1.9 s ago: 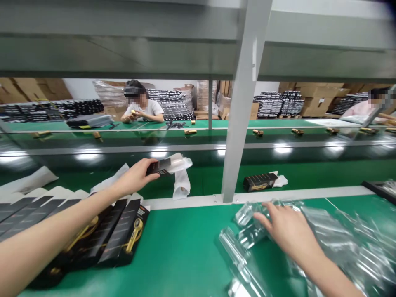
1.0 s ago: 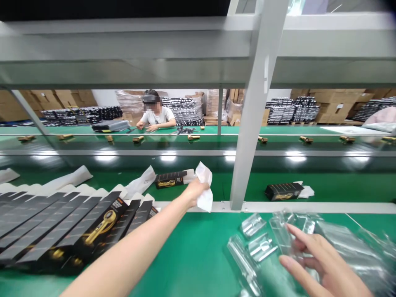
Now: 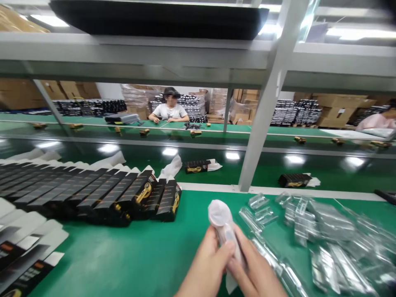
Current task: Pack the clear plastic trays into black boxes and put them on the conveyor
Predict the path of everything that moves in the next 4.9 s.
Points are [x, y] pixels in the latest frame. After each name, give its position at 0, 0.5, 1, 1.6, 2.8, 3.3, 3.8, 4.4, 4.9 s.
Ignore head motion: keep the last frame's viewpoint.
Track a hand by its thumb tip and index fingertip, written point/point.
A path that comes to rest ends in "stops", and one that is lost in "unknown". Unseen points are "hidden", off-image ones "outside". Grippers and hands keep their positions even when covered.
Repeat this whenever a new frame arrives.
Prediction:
black product box: [169, 200] [178, 191] [195, 215] [212, 263] [190, 155] [191, 161] stops
device in white sleeve: [226, 235] [248, 210] [244, 210] [247, 258] [206, 153] hidden hidden [210, 162] [210, 162]
device in white sleeve: [171, 168] [171, 168] [171, 168] [171, 168] [171, 168] [209, 168] [212, 169] [214, 214] [214, 221]
clear plastic tray: [231, 246] [254, 217] [246, 221] [243, 269] hidden hidden hidden hidden hidden
clear plastic tray: hidden hidden hidden hidden hidden hidden hidden [239, 209] [221, 238]
left hand: [233, 244]/[229, 220] [180, 202]/[177, 190] [194, 225]/[190, 211] [207, 279]/[207, 241] [190, 163]/[186, 155] [202, 161]/[200, 159] [216, 167]/[215, 169] [218, 218]/[215, 207] [221, 225]/[217, 213]
right hand: [232, 258]/[232, 226] [256, 219]/[248, 211] [248, 219]/[238, 216] [249, 278]/[241, 268] [256, 222]/[255, 221] unknown

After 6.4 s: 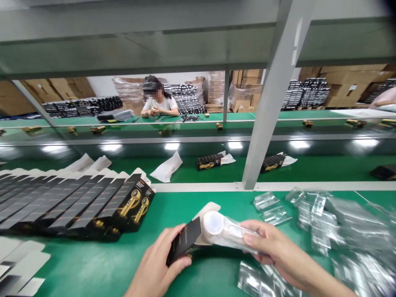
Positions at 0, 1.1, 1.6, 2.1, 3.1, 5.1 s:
black product box: [184, 241] [193, 203] [176, 152] [232, 156] stops
black product box: [140, 208] [140, 208] [140, 208] [140, 208] [140, 208] [192, 235]
device in white sleeve: [229, 232] [223, 200] [179, 152] [189, 153] stops
device in white sleeve: [167, 168] [167, 168] [167, 168] [197, 169] outside [268, 261]
clear plastic tray: hidden hidden [263, 233] [257, 245] [232, 292] [267, 250]
left hand: [186, 258]/[185, 231] [186, 211]/[190, 194] [170, 157]/[166, 151] [202, 164]/[199, 165] outside/[248, 266] [196, 248]/[191, 227]
right hand: [245, 233]/[237, 233] [258, 228]/[250, 200] [280, 252]/[272, 237] unknown

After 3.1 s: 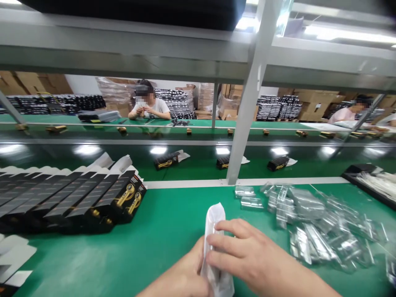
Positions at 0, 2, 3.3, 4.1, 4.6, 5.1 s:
black product box: [133, 200] [182, 221] [187, 198] [202, 164] stops
device in white sleeve: [215, 247] [236, 226] [211, 196] [218, 166] stops
device in white sleeve: [122, 164] [122, 164] [122, 164] [168, 166] [174, 165] [188, 219]
clear plastic tray: [213, 246] [240, 221] [204, 198] hidden hidden hidden
left hand: outside/[226, 233] [186, 229]/[181, 214] [190, 207]/[188, 195] [175, 156]/[172, 155] [181, 164]/[179, 164] [190, 203]/[192, 209]
right hand: [220, 263]/[208, 262] [243, 218]/[235, 218] [251, 207]/[247, 197] unknown

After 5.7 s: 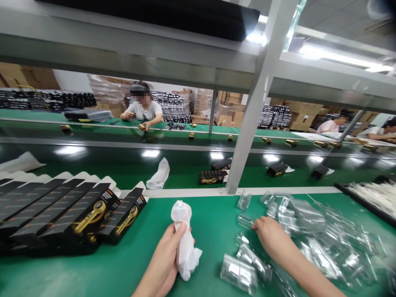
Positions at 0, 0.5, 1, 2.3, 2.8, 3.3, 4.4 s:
black product box: [124, 216] [124, 216] [124, 216] [174, 227] [202, 267] [215, 247] [194, 169]
device in white sleeve: [185, 239] [185, 242] [192, 231] [234, 226] [245, 250] [242, 234] [212, 165]
device in white sleeve: [159, 175] [159, 175] [159, 175] [159, 175] [159, 175] [159, 175] [218, 170]
clear plastic tray: [247, 222] [254, 214] [201, 236] [239, 232] [238, 263] [234, 254] hidden
left hand: [189, 222]/[190, 226] [193, 226]/[189, 235] unknown
right hand: [262, 229]/[255, 232] [261, 219]/[265, 230] [206, 267]/[196, 263] [242, 229]/[234, 222] [243, 269]/[234, 262] [239, 260]/[230, 233] [261, 213]/[255, 198]

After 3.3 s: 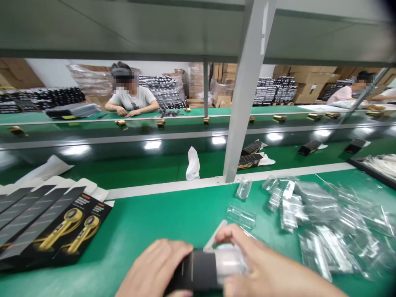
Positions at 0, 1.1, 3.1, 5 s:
black product box: [198, 271] [216, 164] stops
black product box: [84, 233] [84, 233] [135, 230] [166, 160]
device in white sleeve: [230, 263] [193, 158] [193, 158] hidden
device in white sleeve: [193, 164] [207, 162] [227, 241] [185, 158]
clear plastic tray: hidden [261, 198] [239, 238] hidden
left hand: [183, 271]/[185, 236] [211, 163]/[209, 164] [133, 242]/[135, 211] [170, 156]/[168, 151]
right hand: [234, 274]/[223, 237] [262, 207]/[255, 189] [239, 247]/[233, 231] unknown

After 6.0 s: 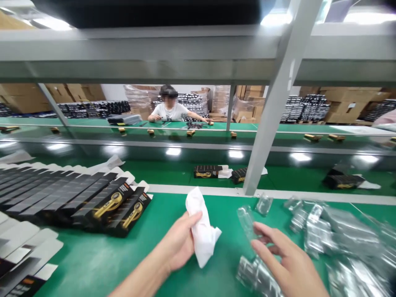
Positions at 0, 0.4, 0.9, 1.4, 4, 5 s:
black product box: [132, 213] [132, 213] [132, 213] [170, 230] [203, 172] [203, 172]
device in white sleeve: [201, 225] [222, 245] [222, 235] [223, 227] [232, 164] [232, 164]
device in white sleeve: [106, 165] [106, 165] [106, 165] [106, 165] [185, 161] [214, 241]
clear plastic tray: [249, 226] [225, 255] [232, 246] [238, 238] hidden hidden
clear plastic tray: hidden hidden hidden hidden [255, 220] [270, 232]
left hand: [203, 210]/[204, 211] [229, 240]/[220, 222] [170, 223]/[166, 207] [166, 236]/[162, 218] [192, 160]/[191, 162] [218, 221]/[216, 224]
right hand: [254, 241]/[252, 229] [231, 272]/[230, 249] unknown

